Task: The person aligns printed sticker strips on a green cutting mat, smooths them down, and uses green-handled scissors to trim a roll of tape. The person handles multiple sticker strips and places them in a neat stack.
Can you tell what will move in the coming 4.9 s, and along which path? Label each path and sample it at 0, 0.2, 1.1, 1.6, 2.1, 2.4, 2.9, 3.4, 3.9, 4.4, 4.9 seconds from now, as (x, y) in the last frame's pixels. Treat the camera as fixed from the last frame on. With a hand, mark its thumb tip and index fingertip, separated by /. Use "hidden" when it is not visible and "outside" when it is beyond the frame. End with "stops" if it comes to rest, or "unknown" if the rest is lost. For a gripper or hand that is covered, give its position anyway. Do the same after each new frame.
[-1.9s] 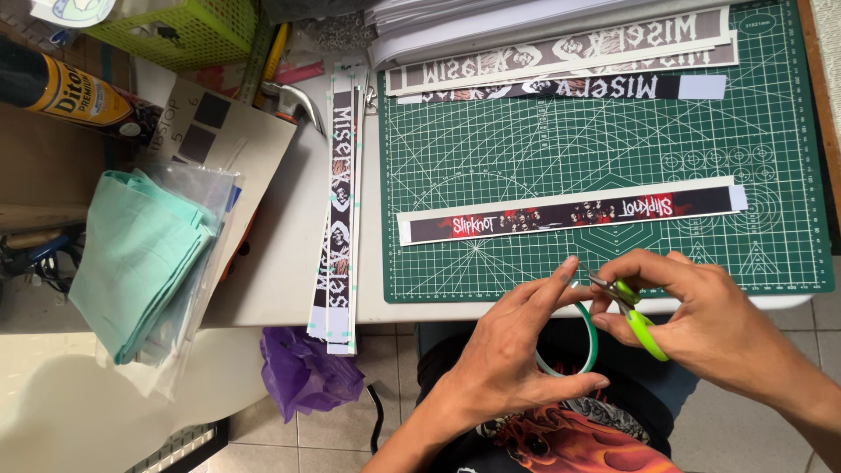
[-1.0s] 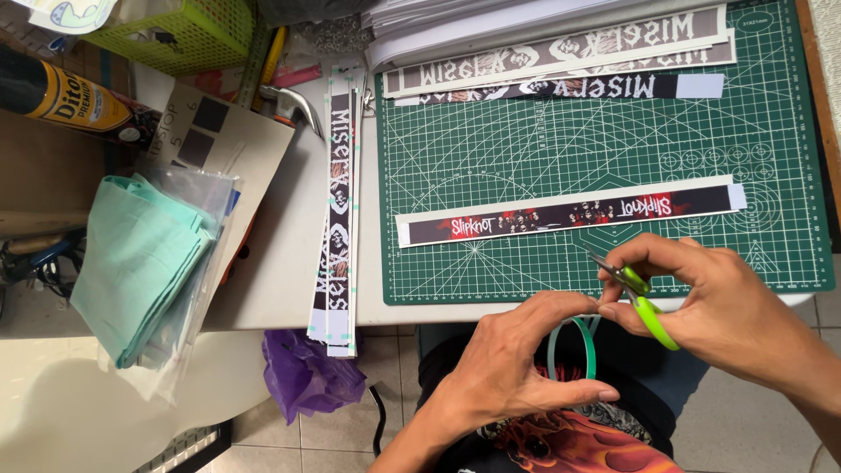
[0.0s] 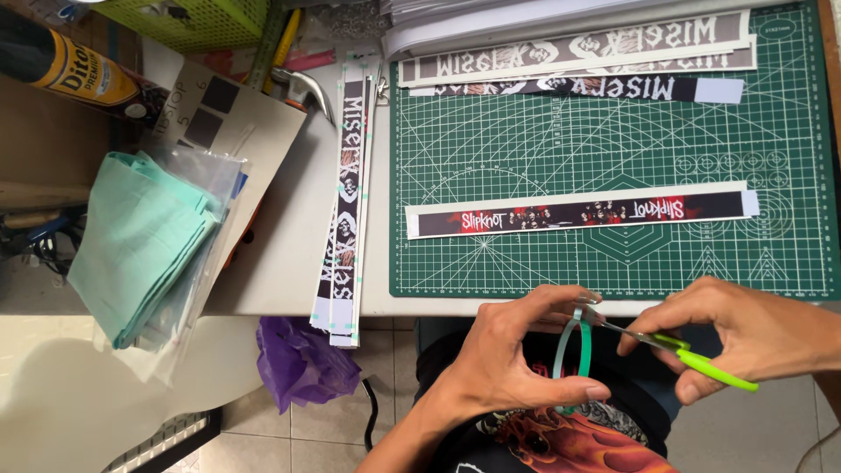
green-handled scissors: (670, 348) (666, 345) (667, 343) (653, 310) (624, 313) (623, 316) (617, 317) (637, 315) (642, 326) (632, 328) (635, 320)
green tape roll: (573, 357) (571, 356) (573, 360) (563, 330) (560, 322) (560, 320) (548, 306) (552, 308) (554, 308) (555, 304) (561, 325)
left hand: (597, 400)/(587, 300) (595, 401)/(587, 303) (600, 402)/(588, 305) (602, 374)/(571, 270) (596, 359)/(560, 257) (596, 355)/(560, 256) (586, 323)/(560, 299) (592, 328)/(560, 323) (590, 330)/(565, 323) (590, 332)/(545, 283) (602, 367)/(539, 255)
right hand: (684, 404)/(626, 353) (678, 405)/(622, 353) (671, 389)/(626, 346) (621, 343)/(609, 291) (601, 342)/(588, 289) (602, 338)/(593, 290) (579, 330)/(589, 271) (594, 328)/(593, 284) (595, 328)/(605, 281) (589, 324)/(604, 285) (611, 333)/(593, 267)

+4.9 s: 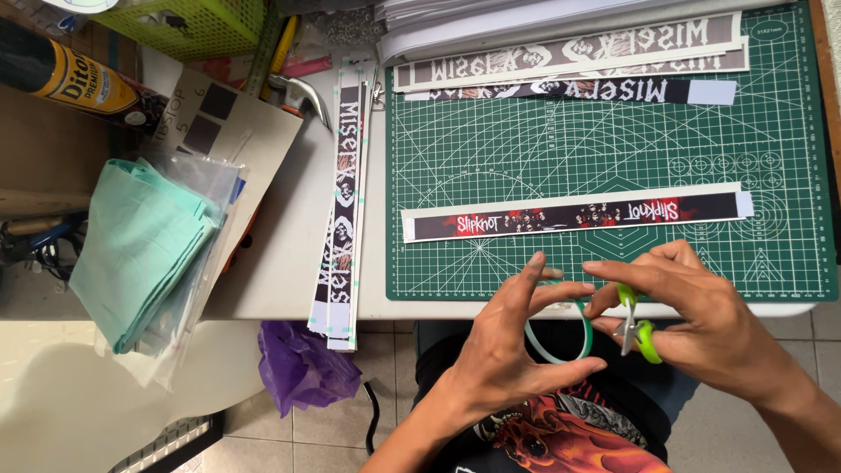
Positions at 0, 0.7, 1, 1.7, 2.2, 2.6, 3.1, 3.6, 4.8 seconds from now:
green-handled scissors: (632, 322) (627, 287) (617, 284) (617, 288) (669, 346) (659, 347) (661, 346) (681, 336) (628, 306)
green tape roll: (559, 327) (570, 346) (565, 358) (570, 378) (557, 362) (560, 367) (564, 369) (560, 356) (565, 332)
left hand: (600, 370)/(534, 258) (597, 403)/(569, 270) (595, 399)/(554, 260) (593, 422)/(529, 270) (576, 407)/(498, 249) (582, 414)/(513, 255) (584, 418)/(521, 258) (585, 401)/(507, 255) (601, 377)/(525, 271)
right hand: (609, 335)/(590, 269) (601, 314)/(604, 202) (597, 309)/(594, 200) (595, 322)/(574, 222) (674, 405)/(626, 350) (668, 409)/(612, 357) (666, 404)/(614, 355) (675, 388)/(634, 340) (594, 321)/(595, 282)

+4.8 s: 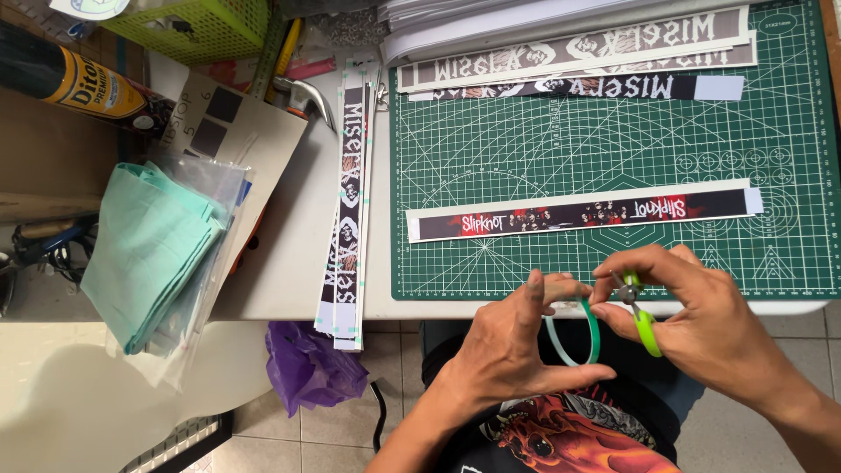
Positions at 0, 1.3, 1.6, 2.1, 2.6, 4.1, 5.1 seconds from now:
green-handled scissors: (635, 305) (642, 287) (682, 332) (664, 339) (664, 336) (577, 139) (575, 140)
green tape roll: (572, 331) (578, 367) (562, 352) (567, 357) (568, 359) (530, 283) (763, 94)
left hand: (609, 377)/(530, 270) (591, 426)/(523, 273) (578, 408)/(494, 249) (584, 412)/(508, 252) (585, 413)/(512, 253) (563, 328)/(446, 220) (611, 327)/(541, 207)
right hand: (600, 320)/(601, 281) (610, 317)/(597, 279) (674, 383)/(632, 327) (666, 396)/(622, 348) (669, 385)/(619, 344) (600, 149)/(591, 133) (771, 141)/(777, 122)

